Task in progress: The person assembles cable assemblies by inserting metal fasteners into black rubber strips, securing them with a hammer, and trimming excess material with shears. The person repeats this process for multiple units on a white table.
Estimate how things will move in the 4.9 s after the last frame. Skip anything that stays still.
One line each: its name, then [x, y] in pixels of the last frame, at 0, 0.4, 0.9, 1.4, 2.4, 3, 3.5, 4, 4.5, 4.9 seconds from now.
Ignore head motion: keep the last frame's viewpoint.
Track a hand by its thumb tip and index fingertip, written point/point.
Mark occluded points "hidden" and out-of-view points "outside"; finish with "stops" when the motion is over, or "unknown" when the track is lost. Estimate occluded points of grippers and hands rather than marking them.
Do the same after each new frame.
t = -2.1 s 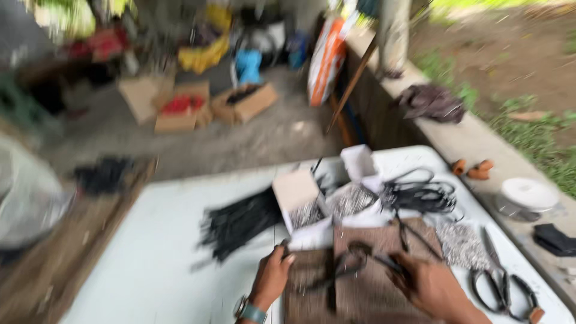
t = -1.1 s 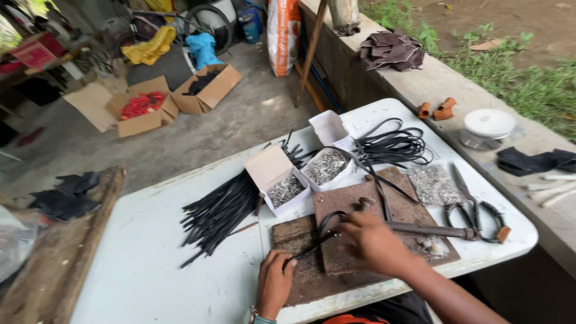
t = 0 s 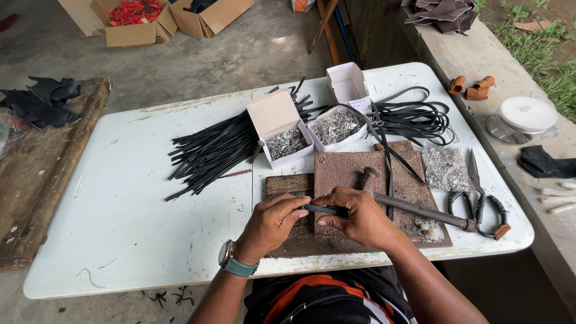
black looped strap: [324, 210] [326, 212] [330, 234] [446, 103] hidden hidden hidden hidden hidden hidden
black rubber strap: [389, 171] [389, 171] [389, 171] [389, 171] [389, 171] [395, 160] [402, 162] [360, 157] [343, 157] [345, 152]
left hand: [305, 215]/[308, 199] [310, 222]/[308, 201] [318, 238]/[321, 228] [304, 221]/[299, 204] [245, 237]/[240, 227] [401, 178]/[396, 178] [400, 179]/[387, 179] [364, 182]/[360, 185] [348, 182]/[344, 185] [347, 190]/[337, 192]
right hand: [320, 225]/[315, 205] [319, 223]/[318, 205] [338, 241]/[334, 236] [413, 96]/[410, 93] [454, 159]/[451, 164] [442, 159]/[452, 167] [443, 163]/[446, 169] [448, 162]/[443, 161] [453, 158]/[450, 154] [446, 162]/[447, 159]

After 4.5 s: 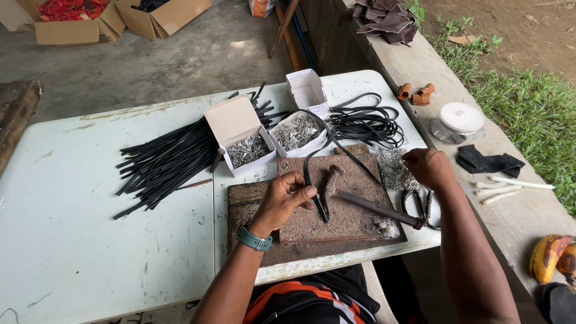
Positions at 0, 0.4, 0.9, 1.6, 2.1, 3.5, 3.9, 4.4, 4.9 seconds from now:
black rubber strap: [307, 167] [306, 160] [299, 166] [308, 168] [312, 170] [361, 201] [302, 176] [337, 175] [346, 175]
left hand: [312, 191]/[309, 193] [312, 197]/[303, 200] [309, 196]/[306, 173] [316, 205]/[318, 175] [314, 215]/[324, 188] [278, 173]/[283, 163] [305, 216]/[309, 217] [290, 197]/[290, 197] [282, 167]/[286, 164]
right hand: [406, 162]/[404, 158] [401, 167]/[401, 164] [323, 210]/[323, 207] [320, 212]/[321, 209] [316, 219]/[316, 203] [448, 258]/[440, 252] [311, 214]/[307, 211] [324, 202]/[320, 198] [332, 196]/[331, 189]

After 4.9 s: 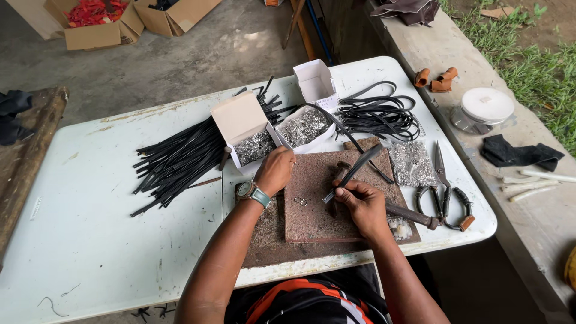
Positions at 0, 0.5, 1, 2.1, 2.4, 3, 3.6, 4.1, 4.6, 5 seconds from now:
black rubber strap: [355, 169] [351, 169] [346, 173] [333, 201] [341, 190] [313, 182] [331, 179] [338, 187] [361, 215] [367, 236]
small silver snap clasp: [292, 160] [295, 159] [308, 197] [305, 206] [301, 200] [301, 213] [310, 202] [309, 215] [303, 230] [300, 219]
left hand: [289, 163]/[293, 159] [291, 166]/[293, 167] [307, 197]/[309, 190] [308, 209]/[307, 202] [304, 203]/[299, 200] [304, 210]/[301, 205] [313, 202]/[306, 193] [308, 210]/[305, 204] [308, 230]/[304, 225] [305, 221]/[301, 216]
right hand: [338, 191]/[337, 185] [335, 192]/[334, 185] [334, 186]/[333, 179] [315, 202]/[313, 194] [317, 195]/[313, 187] [315, 212]/[318, 205] [320, 203]/[326, 200] [317, 212]/[323, 208] [317, 224]/[323, 219] [323, 216]/[332, 212]

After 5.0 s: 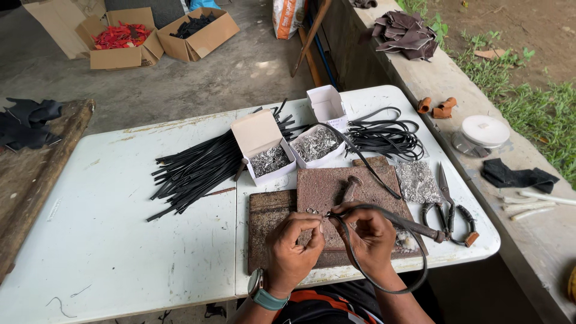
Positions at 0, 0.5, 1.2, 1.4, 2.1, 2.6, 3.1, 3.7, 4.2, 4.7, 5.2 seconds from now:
black rubber strap: [380, 243] [363, 194] [366, 196] [360, 193] [330, 221] [304, 220] [301, 219] [302, 215] [309, 225] stops
left hand: [320, 228]/[316, 222] [324, 219]/[318, 206] [321, 217]/[321, 208] [317, 216]/[319, 209] [279, 224]/[279, 217] [261, 251]/[269, 236] [254, 245]/[268, 235] [253, 247]/[268, 233] [260, 256]/[272, 243] [271, 242]/[270, 240] [265, 239]/[262, 234]
right hand: [336, 224]/[345, 220] [333, 213]/[342, 206] [329, 213]/[334, 208] [330, 213]/[334, 209] [356, 223]/[355, 212] [266, 154]/[277, 154] [271, 160]/[283, 158] [275, 154]/[273, 154] [265, 172]/[262, 173] [275, 230]/[270, 218] [273, 231]/[272, 217]

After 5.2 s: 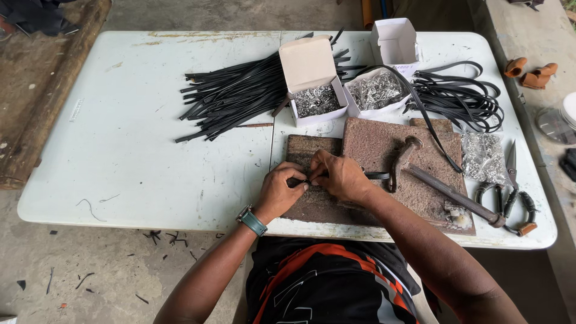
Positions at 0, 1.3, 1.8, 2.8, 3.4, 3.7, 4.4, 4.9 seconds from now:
short metal rivet punch: [280, 105] [276, 112] [308, 164] [304, 179] [291, 169] [286, 163] [307, 166] [310, 165]
left hand: [306, 186]/[304, 180] [291, 120]/[285, 116] [315, 173]/[311, 168] [302, 185]/[303, 178] [290, 175]/[293, 171] [294, 169]/[295, 163] [316, 175]/[312, 168] [316, 175]/[313, 172]
right hand: [316, 180]/[318, 165] [319, 202]/[310, 185] [322, 210]/[312, 189] [323, 210]/[312, 191] [322, 210]/[312, 191] [323, 212]/[312, 191] [324, 214]/[312, 193] [435, 186]/[440, 174]

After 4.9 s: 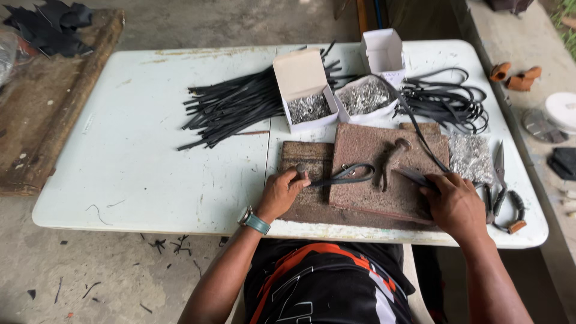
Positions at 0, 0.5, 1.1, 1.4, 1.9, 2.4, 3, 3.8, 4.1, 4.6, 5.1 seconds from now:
metal claw hammer: [428, 183] [539, 144] [423, 176] [429, 191] stops
short metal rivet punch: [301, 171] [303, 176] [279, 140] [284, 128] [285, 141] stops
black rubber strap: [342, 176] [346, 179] [343, 180] [343, 180] [332, 216] [385, 168] [457, 156] hidden hidden hidden hidden
small silver snap clasp: hidden hidden [300, 186] [300, 186] [320, 176] [347, 163] hidden hidden hidden hidden hidden
left hand: [309, 180]/[306, 178] [311, 185]/[307, 179] [283, 153]/[278, 158] [283, 138]/[276, 136] [293, 227]/[288, 220] [356, 174]/[360, 154] [360, 196]/[356, 176] [330, 198]/[328, 186] [329, 201]/[328, 188] stops
right hand: [424, 189]/[429, 178] [449, 147]/[457, 146] [421, 188]/[427, 171] [427, 198]/[429, 182] [383, 217]/[378, 188] [370, 176]/[367, 154] [425, 169]/[422, 152] [494, 125]/[494, 126] [477, 157]/[471, 157] [476, 155]/[477, 161] [474, 162]/[473, 161]

